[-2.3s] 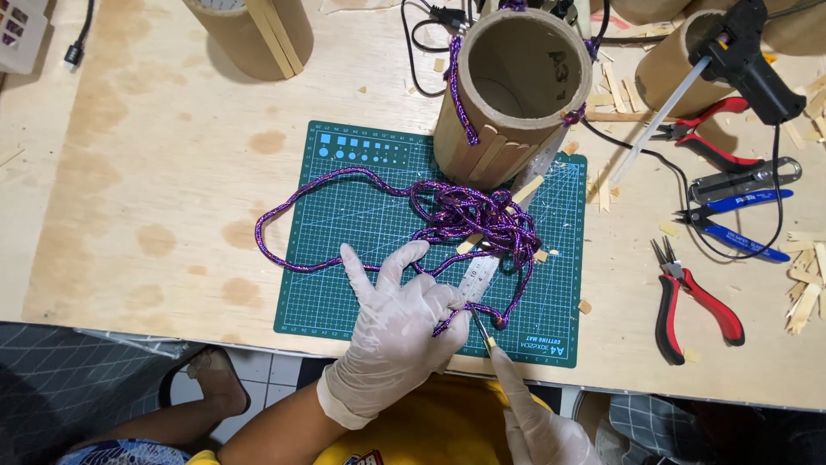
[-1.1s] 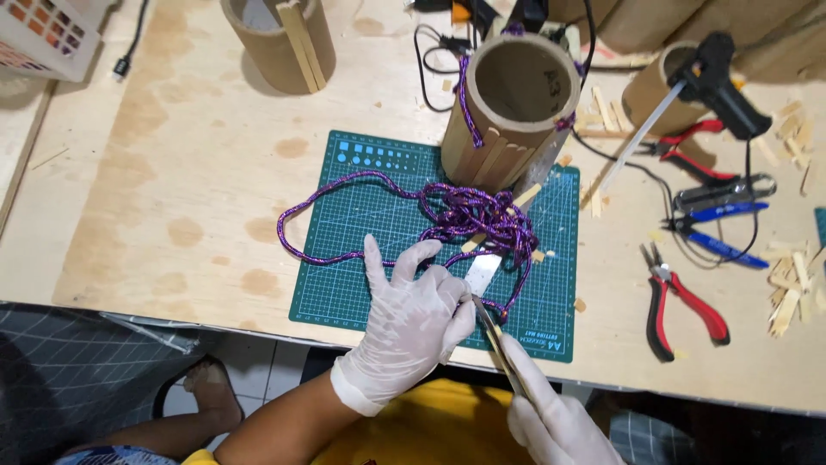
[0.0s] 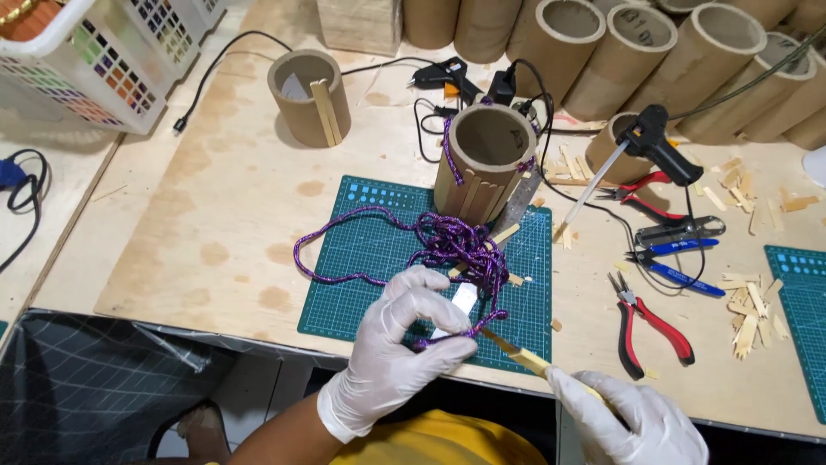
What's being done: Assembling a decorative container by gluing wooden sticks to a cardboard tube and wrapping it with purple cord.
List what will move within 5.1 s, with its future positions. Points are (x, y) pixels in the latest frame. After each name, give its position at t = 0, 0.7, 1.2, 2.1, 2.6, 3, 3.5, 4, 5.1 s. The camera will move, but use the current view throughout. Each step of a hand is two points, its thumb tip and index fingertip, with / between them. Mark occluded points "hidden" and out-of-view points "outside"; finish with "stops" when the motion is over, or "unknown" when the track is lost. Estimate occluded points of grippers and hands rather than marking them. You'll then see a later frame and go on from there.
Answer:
yellow utility knife: (539, 367) (571, 360) (499, 370) (483, 373) (481, 377) (482, 380) (479, 377) (479, 378) (479, 370)
left hand: (475, 343)/(454, 330) (459, 317)/(450, 318) (456, 337)/(451, 324) (445, 333)/(445, 336) (446, 332)/(446, 332) (444, 328)/(440, 336) (441, 328)/(436, 344) (436, 331)/(434, 348) (436, 335)/(438, 343)
right hand: (574, 417)/(560, 362) (600, 403)/(581, 349) (514, 428)/(499, 369) (482, 429)/(483, 371) (514, 420)/(525, 414) (519, 420)/(495, 386) (488, 421)/(494, 409) (516, 455)/(486, 384) (497, 430)/(478, 355)

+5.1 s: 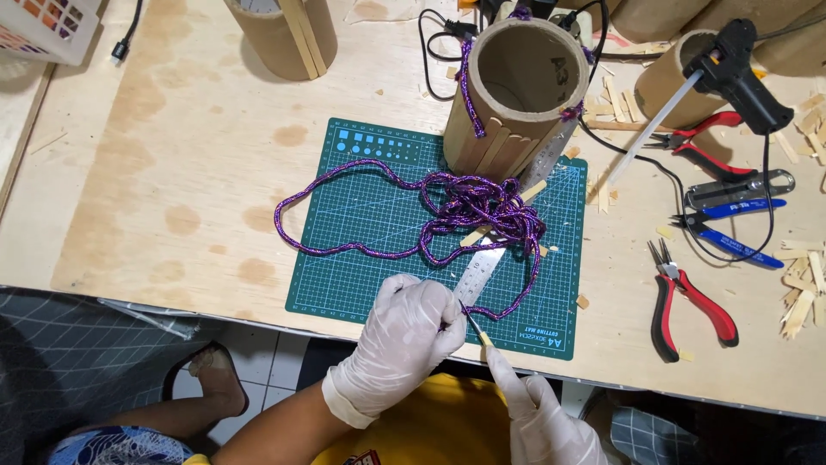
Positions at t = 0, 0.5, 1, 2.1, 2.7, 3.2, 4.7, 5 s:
yellow utility knife: (488, 344) (491, 350) (488, 353) (542, 384) (567, 387) (581, 385) (566, 260) (688, 140)
long tangled purple cord: (480, 212) (479, 209) (481, 212) (480, 208) (466, 222) (465, 226) (507, 248) (513, 215)
short purple cord piece: hidden hidden hidden hidden hidden hidden (504, 224) (474, 175)
left hand: (442, 310)/(444, 322) (447, 308)/(444, 317) (444, 307)/(446, 318) (472, 321)/(449, 329) (501, 388)/(489, 313) (517, 401)/(514, 297) (522, 246)/(507, 146) (483, 157)/(483, 104)
right hand: (505, 405)/(488, 330) (442, 385)/(462, 308) (485, 429)/(487, 379) (504, 370)/(536, 402) (570, 409)/(576, 388) (580, 418)/(590, 383) (521, 286)/(528, 244) (625, 177)/(641, 154)

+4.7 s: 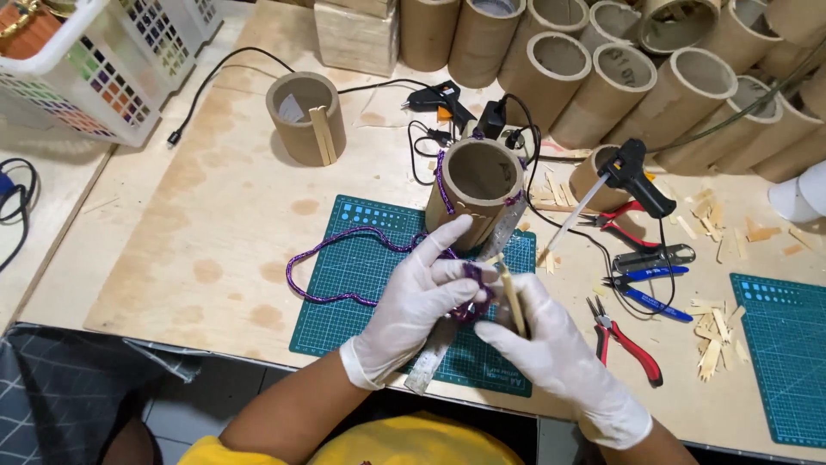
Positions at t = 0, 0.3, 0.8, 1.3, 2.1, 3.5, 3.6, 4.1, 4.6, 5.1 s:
yellow utility knife: (514, 302) (592, 227) (519, 250) hidden hidden (530, 271) stops
long tangled purple cord: (472, 294) (479, 273) (461, 265) stops
short purple cord piece: (467, 274) (447, 239) (473, 272) (489, 219) (483, 210) hidden hidden hidden hidden hidden
black glue gun with long glue stick: (634, 176) (634, 176) (634, 176) (634, 176) (634, 176) (635, 160) (643, 157) (665, 156) (562, 203) (562, 208)
left hand: (478, 288)/(469, 220) (453, 227)/(453, 191) (465, 256)/(468, 239) (474, 215)/(471, 210) (461, 198)/(464, 191) (428, 210)/(417, 211) (438, 204)/(423, 213) (460, 191)/(457, 194) (463, 174)/(463, 179) (466, 170)/(466, 177)
right hand: (484, 324)/(489, 292) (558, 244)/(569, 229) (529, 276)/(531, 234) (501, 237)/(506, 221) (506, 237)/(513, 221) (642, 201)/(635, 153) (642, 192)/(642, 147) (632, 199)/(627, 194) (543, 226)/(562, 212) (558, 224)/(563, 215)

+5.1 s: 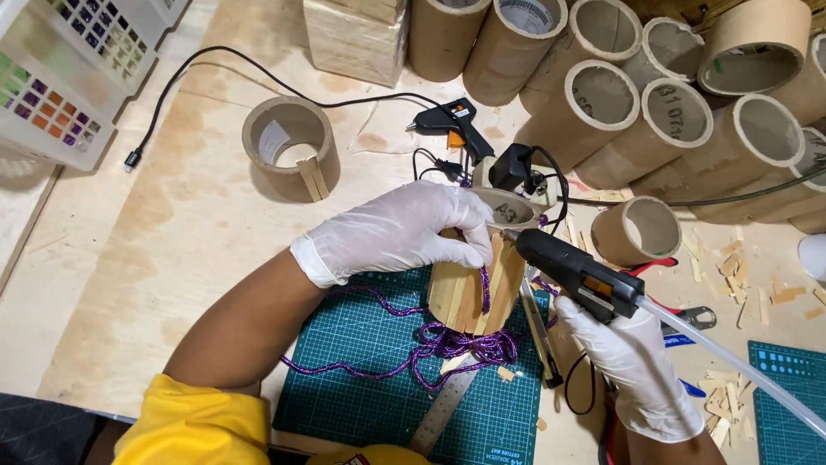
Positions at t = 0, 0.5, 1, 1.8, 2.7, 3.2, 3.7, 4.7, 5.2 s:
black glue gun with long glue stick: (581, 274) (558, 278) (544, 286) (558, 281) (562, 285) (564, 285) (567, 285) (575, 281) (576, 277)
left hand: (483, 264)/(481, 269) (478, 263)/(474, 266) (479, 260)/(478, 259) (481, 264)/(478, 262) (479, 263)/(473, 267) (476, 262)/(472, 265) (475, 261)/(470, 266) (462, 253)/(465, 255) (451, 248)/(459, 247)
right hand: (576, 294)/(580, 278) (547, 297)/(547, 270) (547, 296)/(548, 267) (547, 299)/(551, 270) (548, 306)/(559, 297) (553, 306)/(560, 298) (554, 306)/(557, 299) (558, 302)/(564, 282) (558, 300)/(560, 279)

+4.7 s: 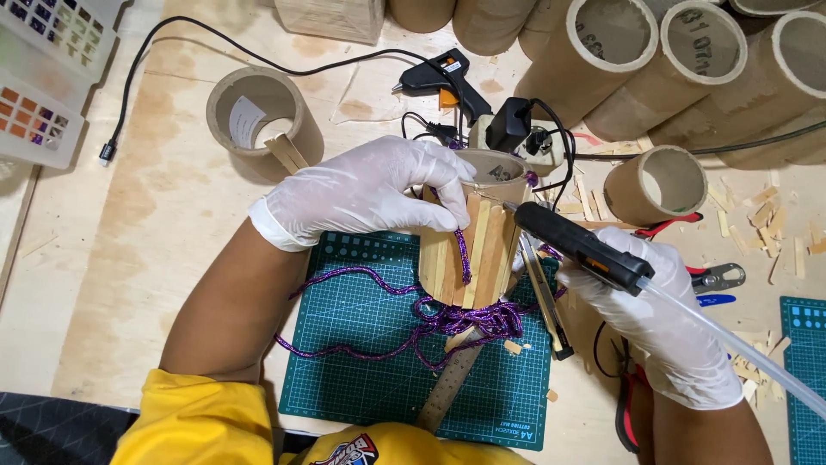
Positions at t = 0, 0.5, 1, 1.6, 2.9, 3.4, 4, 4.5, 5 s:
black glue gun with long glue stick: (582, 248) (582, 244) (584, 242) (587, 237) (731, 247) (679, 252) (636, 256) (589, 242) (727, 199)
left hand: (454, 226)/(458, 228) (443, 220)/(452, 219) (441, 217)/(449, 218) (436, 217)/(448, 215) (441, 218)/(448, 220) (447, 214)/(454, 212) (448, 216)/(452, 212) (451, 221)/(460, 218) (448, 220)/(452, 223)
right hand: (567, 269)/(573, 246) (566, 267)/(569, 244) (565, 263)/(572, 252) (562, 265)/(570, 241) (699, 235)/(714, 220) unknown

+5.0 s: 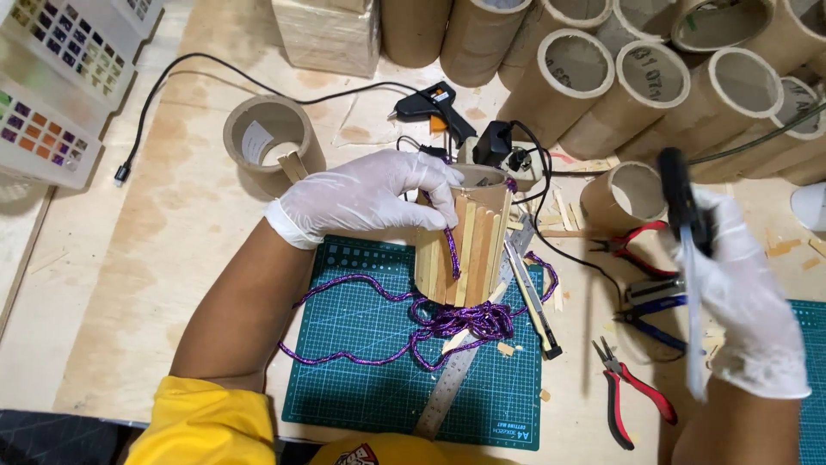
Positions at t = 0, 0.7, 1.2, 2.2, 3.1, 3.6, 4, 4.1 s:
short purple cord piece: hidden hidden (485, 234) (491, 202) stops
black glue gun with long glue stick: (681, 204) (655, 201) stops
left hand: (443, 223)/(446, 227) (452, 225)/(455, 227) (453, 240)/(452, 224) (454, 189)/(481, 184) (477, 194)/(483, 185) (474, 185)/(480, 185) stops
right hand: (664, 239)/(673, 207) (487, 299)/(506, 268) (503, 256)/(512, 236) (506, 222)/(521, 211) (503, 211)/(516, 205) (510, 218)/(517, 211) (518, 219)/(517, 216) (523, 217)/(521, 215)

